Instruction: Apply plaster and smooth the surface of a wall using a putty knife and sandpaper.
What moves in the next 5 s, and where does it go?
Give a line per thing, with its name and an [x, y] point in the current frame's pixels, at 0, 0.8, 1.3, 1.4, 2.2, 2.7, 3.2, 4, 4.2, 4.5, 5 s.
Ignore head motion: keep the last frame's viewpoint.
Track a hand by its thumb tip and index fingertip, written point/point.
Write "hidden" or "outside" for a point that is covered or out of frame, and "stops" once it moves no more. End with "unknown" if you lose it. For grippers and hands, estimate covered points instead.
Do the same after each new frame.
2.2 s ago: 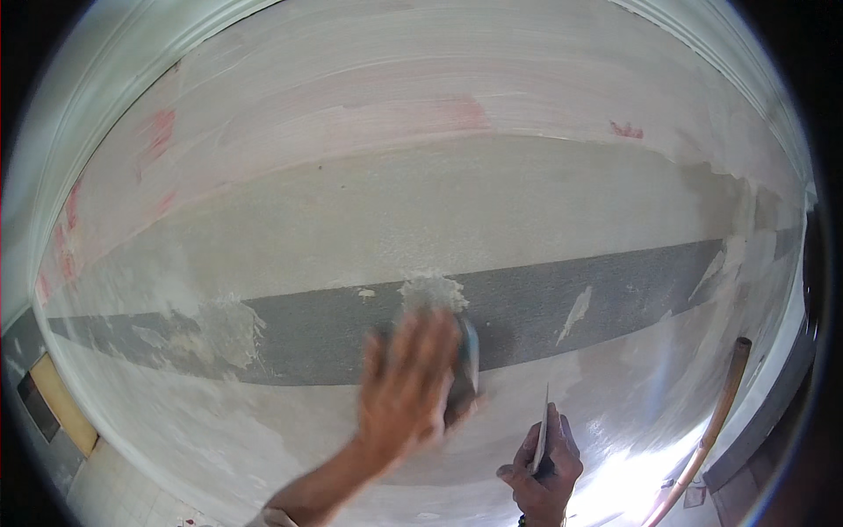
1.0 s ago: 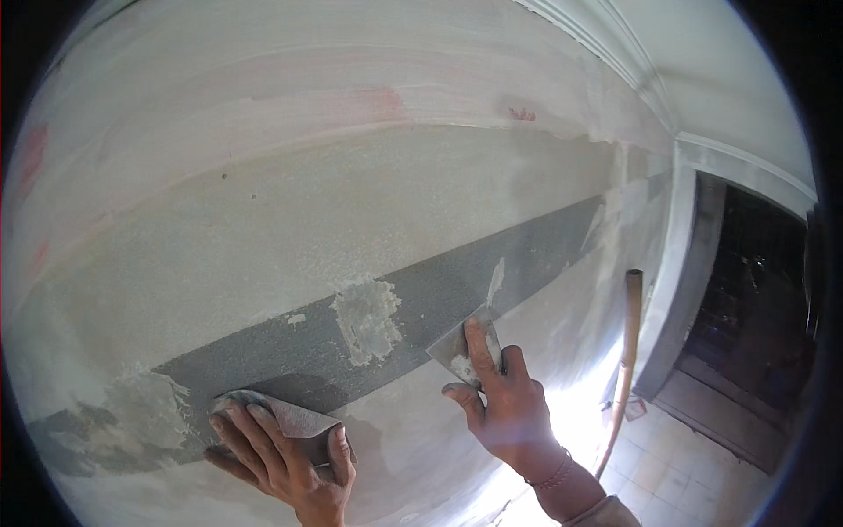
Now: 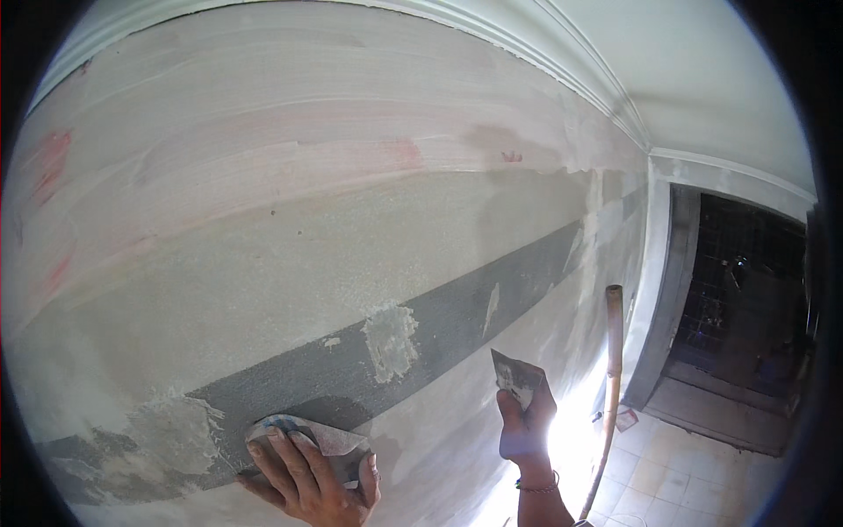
folded gray sandpaper pad: [310, 448] [314, 456] [324, 463] [324, 463] [323, 467] [328, 459] [332, 451] [334, 444] stops
putty knife with wooden handle: [519, 386] [467, 385] [458, 398] [454, 388] [461, 392] [463, 394] [461, 399] [497, 357] [507, 347] [512, 314] [491, 354]
left hand: [366, 459]/[296, 432] [367, 464]/[298, 443] [378, 476]/[310, 450] stops
right hand: [506, 390]/[511, 367] [441, 395]/[436, 371] [429, 407]/[425, 386] [427, 396]/[425, 370] [428, 404]/[430, 380] [427, 406]/[429, 383] [427, 410]/[427, 382] [488, 360]/[490, 346] [490, 341]/[502, 331] [491, 330]/[515, 287] [474, 361]/[507, 310]

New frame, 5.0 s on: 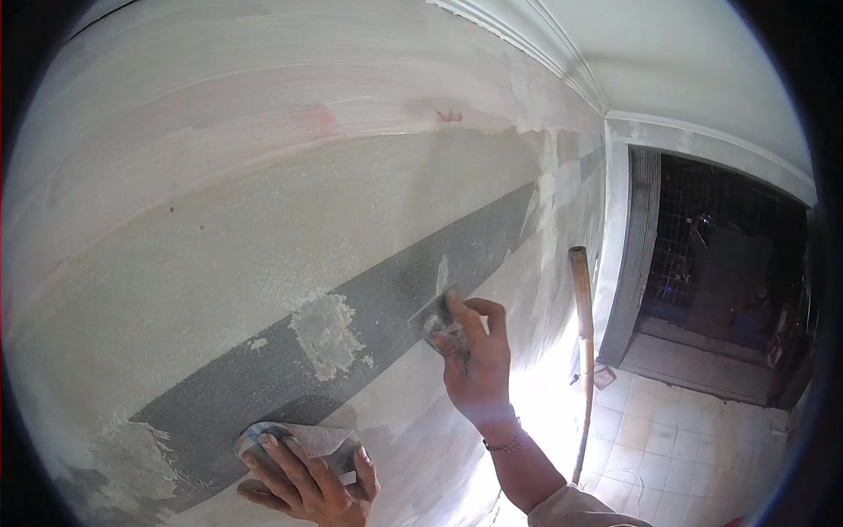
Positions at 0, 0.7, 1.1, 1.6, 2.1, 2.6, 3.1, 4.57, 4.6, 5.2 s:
putty knife with wooden handle: [447, 332] [441, 354] [449, 337] [444, 345] [423, 373] [458, 371] [482, 267] [467, 296] [467, 301] [456, 313]
right hand: [430, 341]/[458, 283] [422, 373]/[445, 322] [426, 359]/[447, 311] [424, 365]/[446, 313] [399, 386]/[421, 329] [430, 370]/[448, 321] [470, 263]/[487, 255] [401, 303]/[434, 281] [409, 295]/[440, 276] [422, 298]/[450, 288]

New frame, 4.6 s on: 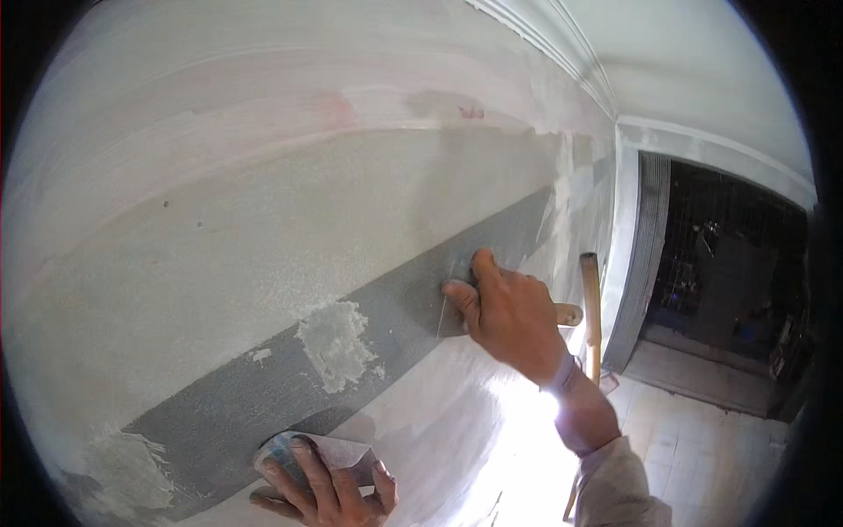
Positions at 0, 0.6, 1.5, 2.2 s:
folded gray sandpaper pad: [317, 460] [316, 452] [356, 411] [287, 449]
putty knife with wooden handle: [485, 308] [472, 320] hidden [413, 421]
left hand: [374, 470]/[332, 454] [377, 456]/[331, 435] [400, 433]/[373, 389] [343, 457]/[305, 438]
right hand: [425, 301]/[457, 281] [437, 303]/[466, 294] outside [406, 460]/[404, 395]

